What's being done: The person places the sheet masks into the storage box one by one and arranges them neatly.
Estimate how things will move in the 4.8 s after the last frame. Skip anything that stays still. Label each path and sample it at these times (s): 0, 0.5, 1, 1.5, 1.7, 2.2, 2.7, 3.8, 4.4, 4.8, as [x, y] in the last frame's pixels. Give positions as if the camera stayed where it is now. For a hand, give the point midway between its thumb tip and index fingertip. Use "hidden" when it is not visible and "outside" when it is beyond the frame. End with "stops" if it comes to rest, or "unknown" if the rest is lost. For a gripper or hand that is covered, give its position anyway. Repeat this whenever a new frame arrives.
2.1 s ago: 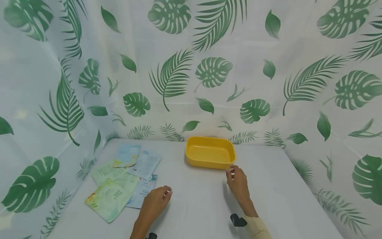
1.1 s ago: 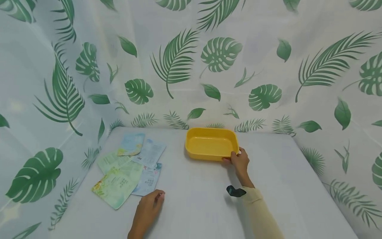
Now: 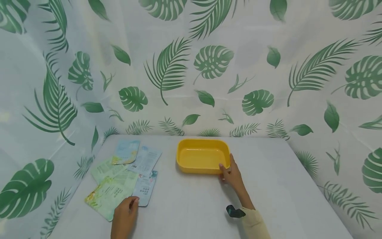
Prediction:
green sheet mask packet with yellow flowers: [109, 199] [108, 196] [109, 196] [111, 196] [111, 196] [110, 195] [108, 194] [152, 169] [173, 163] [181, 161]
left hand: [144, 199] [117, 206] [116, 204] [112, 209] [112, 210] [109, 208] [107, 205] [145, 170] [168, 161] [175, 161]

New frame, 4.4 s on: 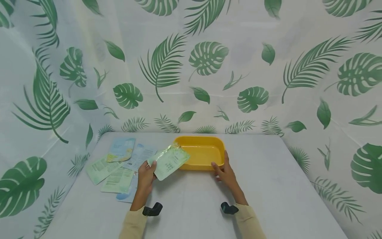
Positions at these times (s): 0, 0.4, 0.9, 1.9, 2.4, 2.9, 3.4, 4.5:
green sheet mask packet with yellow flowers: [168, 161] [176, 158] [181, 154] [188, 152] [192, 153] [195, 155] [197, 156] [200, 157]
left hand: [163, 159] [171, 158] [174, 153] [185, 148] [188, 150] [190, 154] [190, 158] [188, 159]

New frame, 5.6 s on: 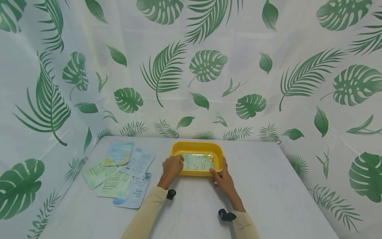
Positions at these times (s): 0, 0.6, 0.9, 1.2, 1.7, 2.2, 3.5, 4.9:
light blue floral sheet mask packet: [139, 163] [139, 163] [139, 163] [139, 163] [139, 163] [139, 163] [141, 160] [147, 150]
left hand: [189, 161] [190, 161] [190, 161] [191, 162] [180, 155] [162, 162] [153, 162] [149, 150]

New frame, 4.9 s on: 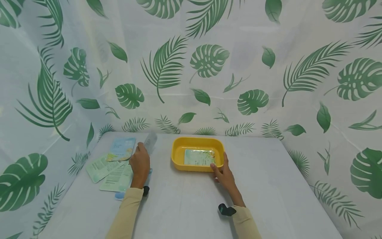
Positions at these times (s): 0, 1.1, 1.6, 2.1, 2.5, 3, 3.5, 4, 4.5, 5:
light blue floral sheet mask packet: [147, 145] [149, 155] [150, 154] [151, 150] [152, 151] [158, 149] [167, 150] [174, 152] [183, 154] [186, 153]
left hand: [150, 146] [149, 152] [151, 151] [151, 148] [149, 148] [153, 145] [163, 145] [172, 148] [177, 149] [181, 147]

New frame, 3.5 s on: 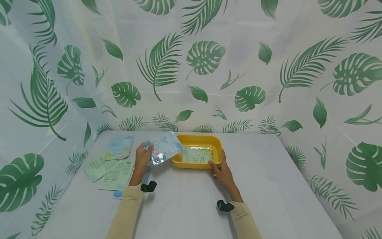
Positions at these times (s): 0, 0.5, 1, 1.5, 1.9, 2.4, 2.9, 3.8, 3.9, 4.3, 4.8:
light blue floral sheet mask packet: [164, 148] [172, 150] [180, 151] [183, 151] [185, 151] [187, 152] [193, 154] [196, 155] stops
left hand: [160, 143] [170, 146] [175, 147] [178, 145] [181, 145] [185, 148] [187, 150] [187, 155] stops

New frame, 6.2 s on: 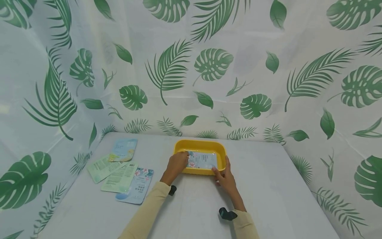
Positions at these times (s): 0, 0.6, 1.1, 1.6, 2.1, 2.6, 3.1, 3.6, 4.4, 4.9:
light blue floral sheet mask packet: [136, 185] [136, 185] [136, 185] [140, 185] [143, 185] [151, 178] [154, 170] [152, 171] [151, 167] [151, 164]
left hand: [195, 157] [188, 155] [168, 166] [160, 172] [159, 171] [160, 155] [149, 153] [149, 161] [148, 160] [147, 157]

